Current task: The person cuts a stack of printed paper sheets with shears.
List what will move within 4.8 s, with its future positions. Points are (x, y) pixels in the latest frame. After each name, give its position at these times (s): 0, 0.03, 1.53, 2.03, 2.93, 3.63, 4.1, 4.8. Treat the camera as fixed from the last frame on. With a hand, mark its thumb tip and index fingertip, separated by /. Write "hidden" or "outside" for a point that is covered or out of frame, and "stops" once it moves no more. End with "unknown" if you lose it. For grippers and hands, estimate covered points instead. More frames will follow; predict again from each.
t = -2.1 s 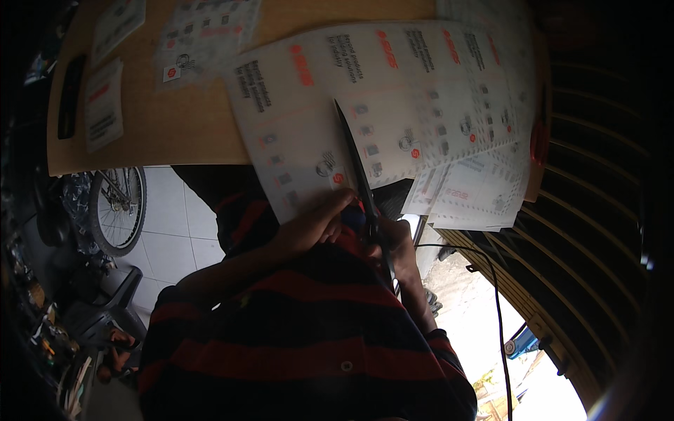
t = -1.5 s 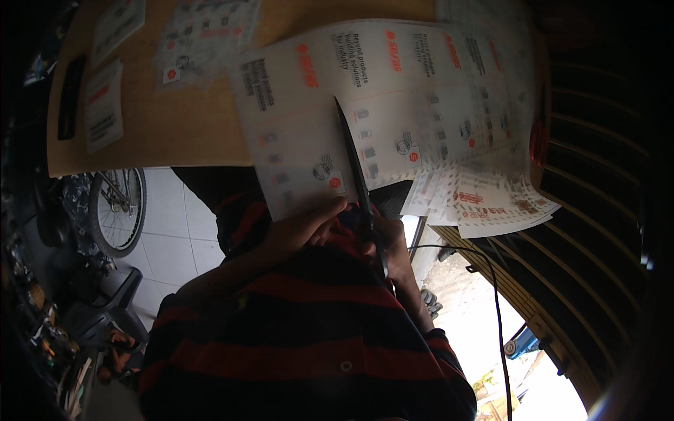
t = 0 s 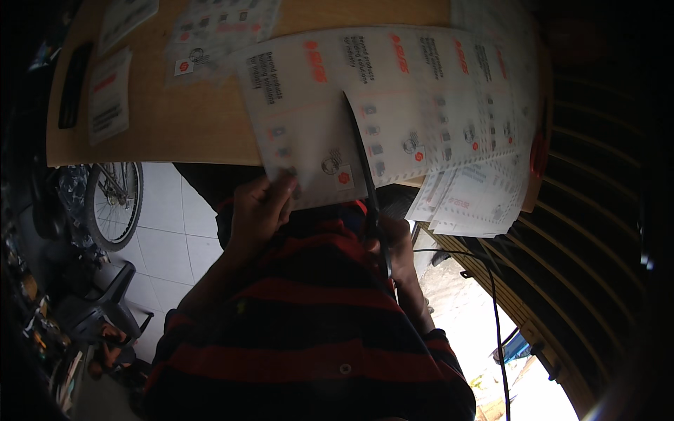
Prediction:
large black shears: (370, 189) (370, 190) (371, 192) (366, 186) (359, 173) (355, 165) (351, 160) (354, 152)
left hand: (291, 178)/(294, 197) (291, 178)/(294, 197) (279, 166)/(294, 190) (285, 174)/(293, 193) (283, 177)/(289, 189) (280, 177)/(287, 188) (280, 180)/(286, 189) (285, 186)/(289, 195)
right hand: (367, 247)/(366, 237) (361, 246)/(365, 235) (358, 248)/(365, 230) (364, 243)/(367, 232) (352, 230)/(363, 222) (350, 217)/(360, 219) (348, 213)/(355, 217) (356, 202)/(356, 200)

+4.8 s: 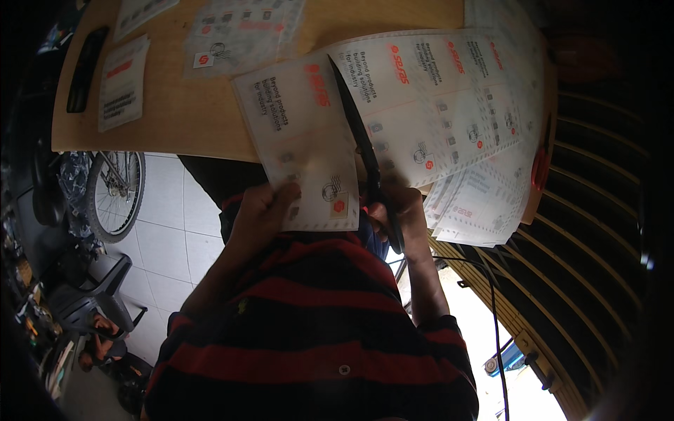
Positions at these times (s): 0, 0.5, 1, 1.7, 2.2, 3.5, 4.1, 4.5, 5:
large black shears: (368, 158) (364, 155) (367, 149) (420, 163) (476, 106) (402, 204) stops
stack of long printed translucent sheets: (411, 109) (414, 108) (497, 125) stops
stack of small printed paper pieces: hidden hidden (303, 148) (351, 134) (400, 132) (391, 88) (387, 99) (388, 105) (386, 110)
left hand: (297, 188)/(299, 197) (295, 187)/(298, 195) (289, 192)/(290, 204) (287, 177)/(290, 166) (362, 134)/(362, 122) (381, 77)/(369, 72) (380, 79)/(368, 74) (386, 81)/(376, 71) (381, 84)/(368, 73)
right hand: (368, 207)/(365, 205) (364, 208)/(364, 206) (355, 194)/(368, 194) (388, 187)/(390, 191) (423, 168)/(409, 172) (394, 262)/(389, 237) (391, 255)/(387, 234) (401, 257)/(386, 240) (397, 258)/(385, 232)

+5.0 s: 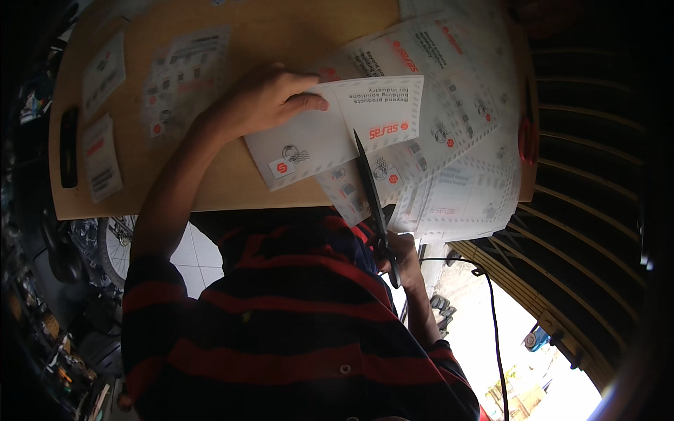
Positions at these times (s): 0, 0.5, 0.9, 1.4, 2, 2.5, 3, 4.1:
stack of small printed paper pieces: (335, 128) (334, 129) (334, 130) (338, 131) (342, 133) (343, 145) (345, 152) (341, 166)
left hand: (321, 105)/(310, 96) (322, 102)/(310, 101) (322, 103)/(307, 98) (323, 107)/(315, 104) (328, 109)/(317, 107) (336, 120)/(313, 123) (334, 127)/(326, 127) (339, 140)/(327, 136)
right hand: (379, 271)/(371, 245) (375, 271)/(373, 248) (373, 270)/(373, 247) (382, 274)/(371, 248) (368, 282)/(370, 251) (360, 281)/(367, 255) (365, 287)/(366, 252) (363, 277)/(360, 245)

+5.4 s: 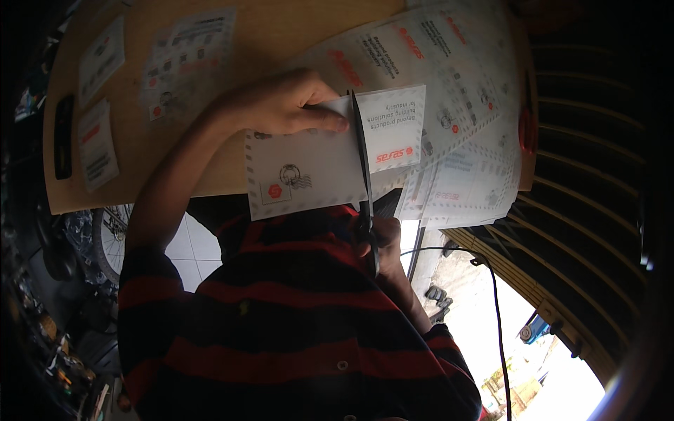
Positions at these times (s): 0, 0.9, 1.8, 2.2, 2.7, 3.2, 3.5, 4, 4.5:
large black shears: (366, 189) (404, 189) (430, 193) (428, 190) (415, 208) (479, 193) (485, 167) (481, 163) (488, 152)
stack of long printed translucent sheets: (421, 79) (421, 79) (421, 79) (421, 79) (421, 79) (394, 98) (363, 111) (360, 112) (345, 121)
stack of small printed paper pieces: (332, 156) (357, 145) (379, 163) (252, 57) (222, 55) stops
left hand: (339, 131)/(326, 129) (366, 107)/(343, 100) (360, 149)/(394, 143) (218, 57)/(225, 14) (289, 132)/(284, 134) (353, 191)/(364, 200) (307, 199)/(314, 196) (296, 192)/(310, 194) (278, 209)/(282, 194)
right hand: (359, 251)/(354, 230) (387, 261)/(383, 237) (414, 243)/(401, 231) (413, 244)/(401, 232) (418, 279)/(397, 253) (442, 234)/(457, 225) (467, 200)/(465, 205) (459, 195)/(460, 207) (479, 183)/(493, 191)

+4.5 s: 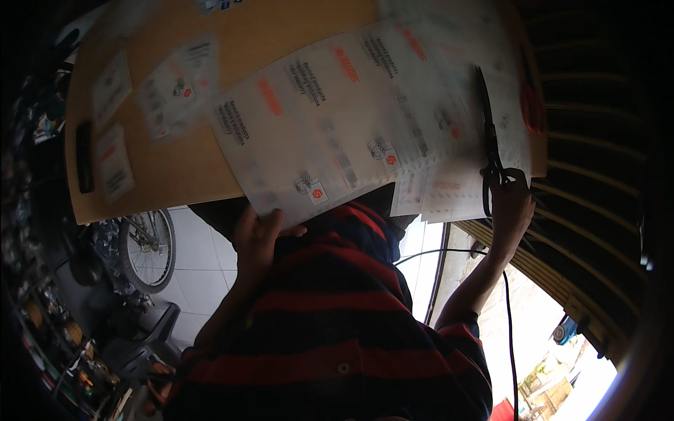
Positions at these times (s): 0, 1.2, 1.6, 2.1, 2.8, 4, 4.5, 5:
stack of long printed translucent sheets: (332, 121) (273, 17) (247, 28) (250, 38) (263, 38) (319, 78) stops
left hand: (276, 210)/(282, 196) (138, 157)/(134, 143) (146, 144)/(138, 132) (145, 125)/(144, 122) (164, 113)/(159, 108) (244, 104)/(236, 99) stops
right hand: (485, 171)/(503, 179) (425, 42)/(435, 21) (373, 29)/(380, 5) (368, 30)/(369, 13) (387, 36)/(385, 24) (481, 171)/(495, 160) (489, 166)/(495, 168) (486, 178)/(503, 170)

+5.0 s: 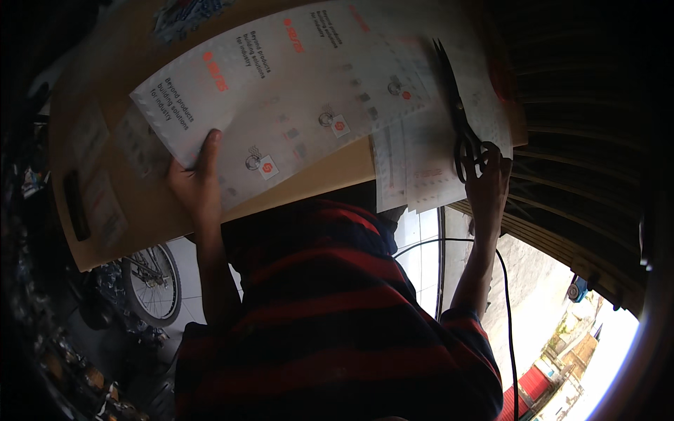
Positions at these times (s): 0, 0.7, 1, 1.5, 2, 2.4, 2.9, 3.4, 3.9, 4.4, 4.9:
large black shears: (460, 116) (469, 170) (427, 227) (386, 221) (347, 213) (341, 202) (335, 197) (335, 197) (335, 198) (331, 195) (328, 191)
stack of long printed translucent sheets: (284, 95) (268, 102) (272, 103) (268, 96) (278, 80) (285, 90) (288, 90) stops
left hand: (213, 132)/(205, 128) (211, 133)/(204, 128) (211, 133)/(203, 128) (204, 128)/(196, 121) (214, 108)/(207, 102) (225, 110)/(218, 108) (228, 110)/(222, 109) stops
right hand: (466, 156)/(482, 144) (448, 233)/(439, 196) (403, 293)/(394, 255) (364, 295)/(361, 263) (364, 275)/(347, 238) (352, 261)/(334, 226) (345, 255)/(340, 233) (342, 259)/(335, 230) (337, 256)/(329, 220) (333, 254)/(334, 231) (333, 251)/(334, 230)

